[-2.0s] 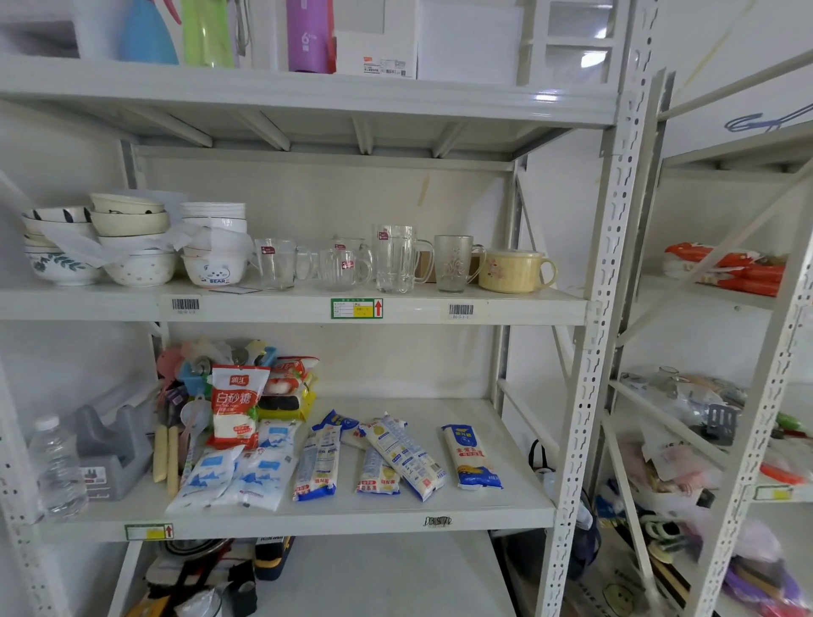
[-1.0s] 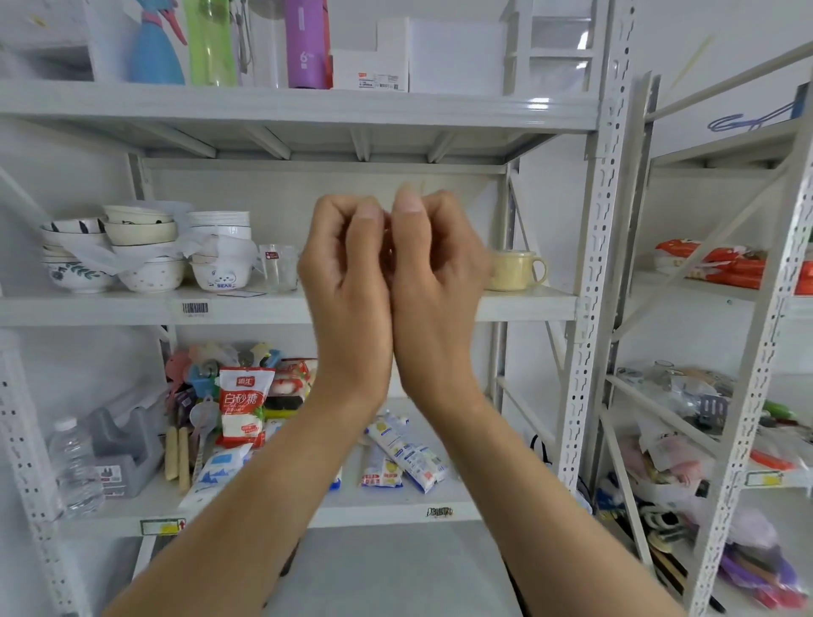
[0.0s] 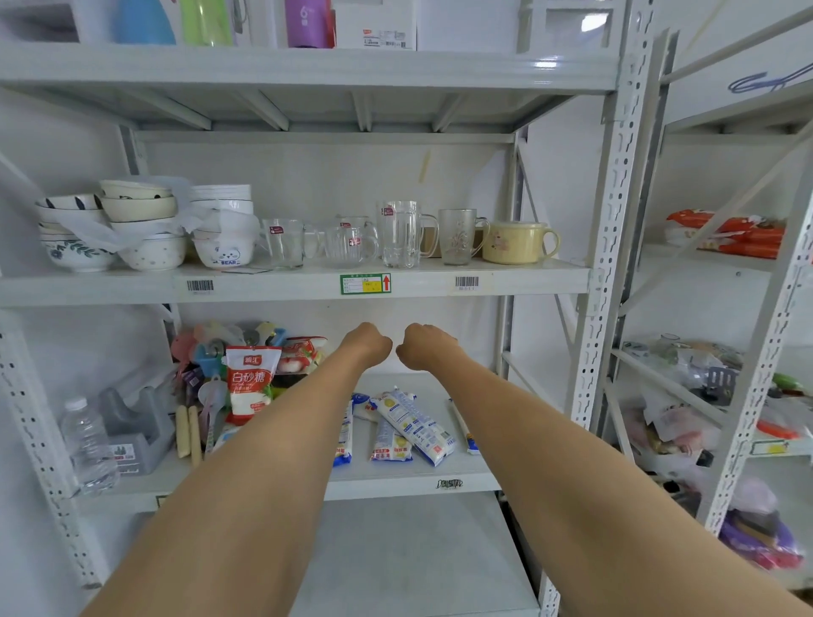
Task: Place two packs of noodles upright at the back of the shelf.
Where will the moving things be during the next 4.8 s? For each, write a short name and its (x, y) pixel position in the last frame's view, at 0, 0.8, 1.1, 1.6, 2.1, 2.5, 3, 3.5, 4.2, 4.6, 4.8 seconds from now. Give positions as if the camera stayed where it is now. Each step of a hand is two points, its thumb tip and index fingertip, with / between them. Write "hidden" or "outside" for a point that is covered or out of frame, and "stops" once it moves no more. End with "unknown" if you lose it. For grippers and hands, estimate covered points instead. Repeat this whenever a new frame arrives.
blue and white noodle pack: (343, 435) (343, 435) (343, 435) (343, 435) (343, 435) (343, 435) (343, 435) (341, 432) (343, 393) (339, 364) (342, 358)
blue and white noodle pack: (414, 426) (414, 426) (414, 426) (414, 426) (414, 426) (414, 426) (412, 423) (412, 422) (400, 383) (381, 362) (376, 356)
left hand: (383, 342)/(372, 346) (359, 372)/(348, 373) (357, 393)/(354, 396) (374, 401)/(364, 409) (360, 414)/(344, 406) (346, 418)/(334, 415) (342, 422)/(328, 424) (352, 431)/(333, 434) (353, 391)/(342, 391) (345, 371)/(340, 362) (345, 366)/(342, 356)
right hand: (409, 348)/(413, 348) (395, 377)/(399, 380) (398, 391)/(400, 394) (398, 403)/(401, 397) (403, 405)/(405, 410) (409, 406)/(415, 398) (400, 407)/(420, 415) (403, 417)/(417, 427) (390, 383)/(395, 387) (375, 358)/(379, 360) (371, 350)/(376, 352)

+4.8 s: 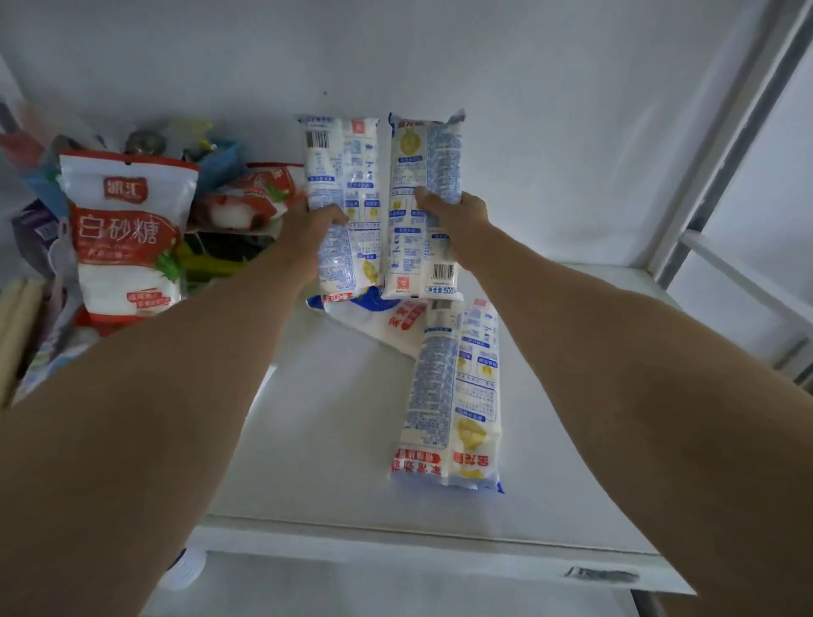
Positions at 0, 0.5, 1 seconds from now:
blue and white noodle pack: (344, 207) (347, 180) (359, 202)
blue and white noodle pack: (424, 206) (412, 178) (415, 198)
left hand: (350, 226)/(346, 203) (344, 184)/(343, 179) (354, 210)/(361, 202)
right hand: (413, 193)/(424, 200) (410, 171)/(414, 172) (414, 196)/(418, 197)

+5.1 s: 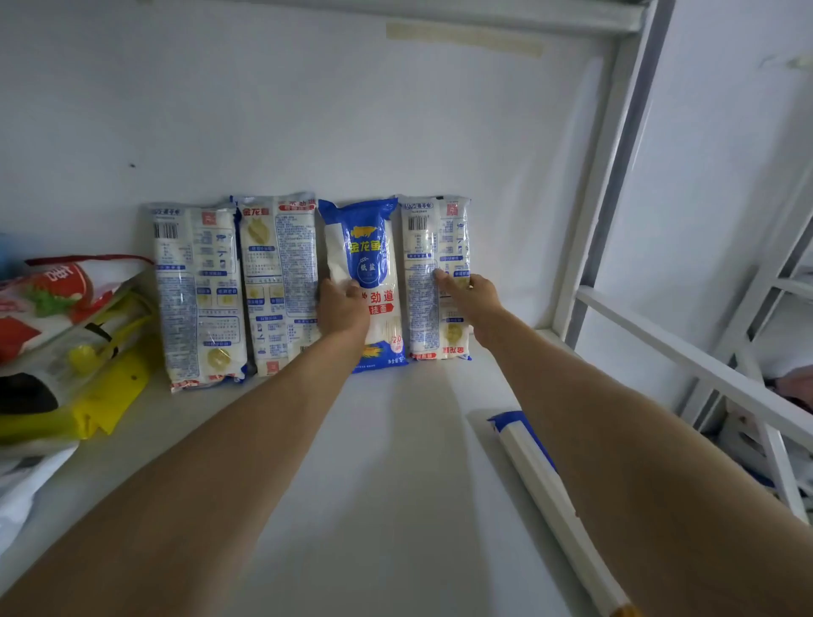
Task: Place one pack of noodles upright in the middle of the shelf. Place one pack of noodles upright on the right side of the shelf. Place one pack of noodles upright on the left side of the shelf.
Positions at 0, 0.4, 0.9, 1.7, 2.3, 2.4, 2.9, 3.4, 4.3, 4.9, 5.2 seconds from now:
blue and white noodle pack: (559, 509) (559, 509) (629, 537) (563, 378) (516, 286) (516, 284) (509, 280) stops
left hand: (353, 282)/(339, 284) (435, 374)/(440, 369) (565, 477)/(524, 485) (548, 368)/(526, 351) (501, 290)/(490, 270) (499, 286)/(493, 269) (498, 285)/(490, 272) (397, 301)/(402, 291) (157, 291)/(167, 279) (145, 281)/(175, 289) (110, 274)/(153, 289)
right hand: (434, 270)/(441, 282) (494, 311)/(505, 324) (601, 452)/(633, 488) (554, 361)/(565, 360) (534, 286)/(530, 285) (535, 283)/(530, 282) (537, 287)/(547, 277) (414, 300)/(409, 298) (220, 289)/(225, 288) (230, 272)/(216, 296) (242, 266)/(210, 300)

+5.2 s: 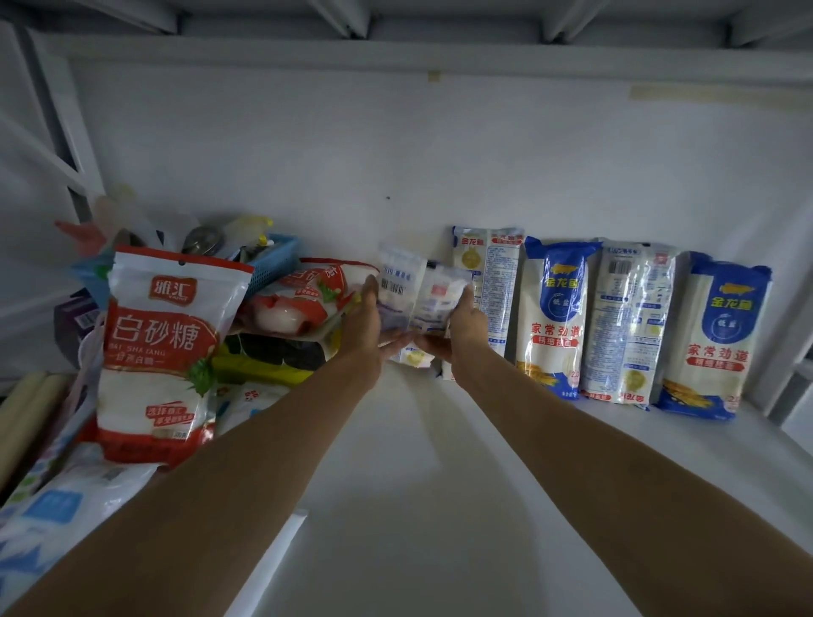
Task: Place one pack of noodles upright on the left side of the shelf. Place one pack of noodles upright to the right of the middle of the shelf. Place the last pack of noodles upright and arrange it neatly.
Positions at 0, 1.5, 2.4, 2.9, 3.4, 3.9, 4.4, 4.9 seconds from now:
left hand: (380, 281)/(402, 296) (411, 293)/(405, 283) (480, 324)/(456, 316) (486, 348)/(490, 328) (468, 329)/(461, 317) (480, 344)/(460, 317) (562, 355)/(557, 339) (632, 325)/(625, 331)
right hand: (464, 287)/(435, 310) (445, 296)/(433, 278) (495, 319)/(493, 300) (475, 310)/(487, 304) (482, 303)/(487, 291) (497, 304)/(499, 293) (628, 324)/(622, 311) (665, 314)/(637, 330)

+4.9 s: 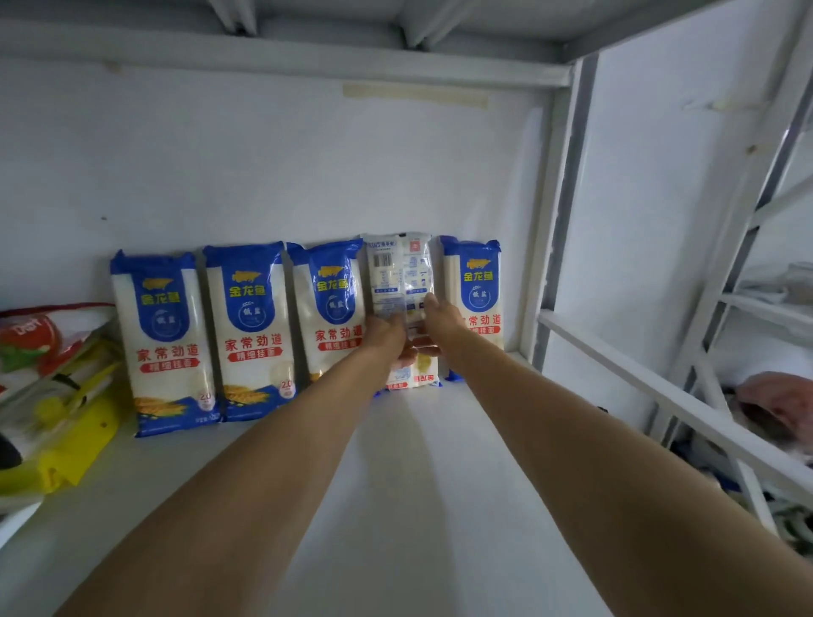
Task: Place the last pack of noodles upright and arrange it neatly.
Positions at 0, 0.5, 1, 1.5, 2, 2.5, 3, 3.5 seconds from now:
blue and white noodle pack: (403, 309) (406, 310) (422, 344) (411, 309) stops
left hand: (401, 312)/(403, 318) (376, 305)/(405, 327) (410, 321)/(371, 292) (405, 303)/(388, 291) (393, 312)/(384, 295) (340, 388)/(321, 366) (336, 383)/(319, 362) (352, 388)/(336, 363)
right hand: (427, 296)/(414, 315) (445, 296)/(424, 326) (426, 312)/(441, 302) (424, 298)/(426, 290) (421, 310)/(423, 298) (376, 367)/(371, 373) (360, 388)/(359, 381) (486, 350)/(501, 329)

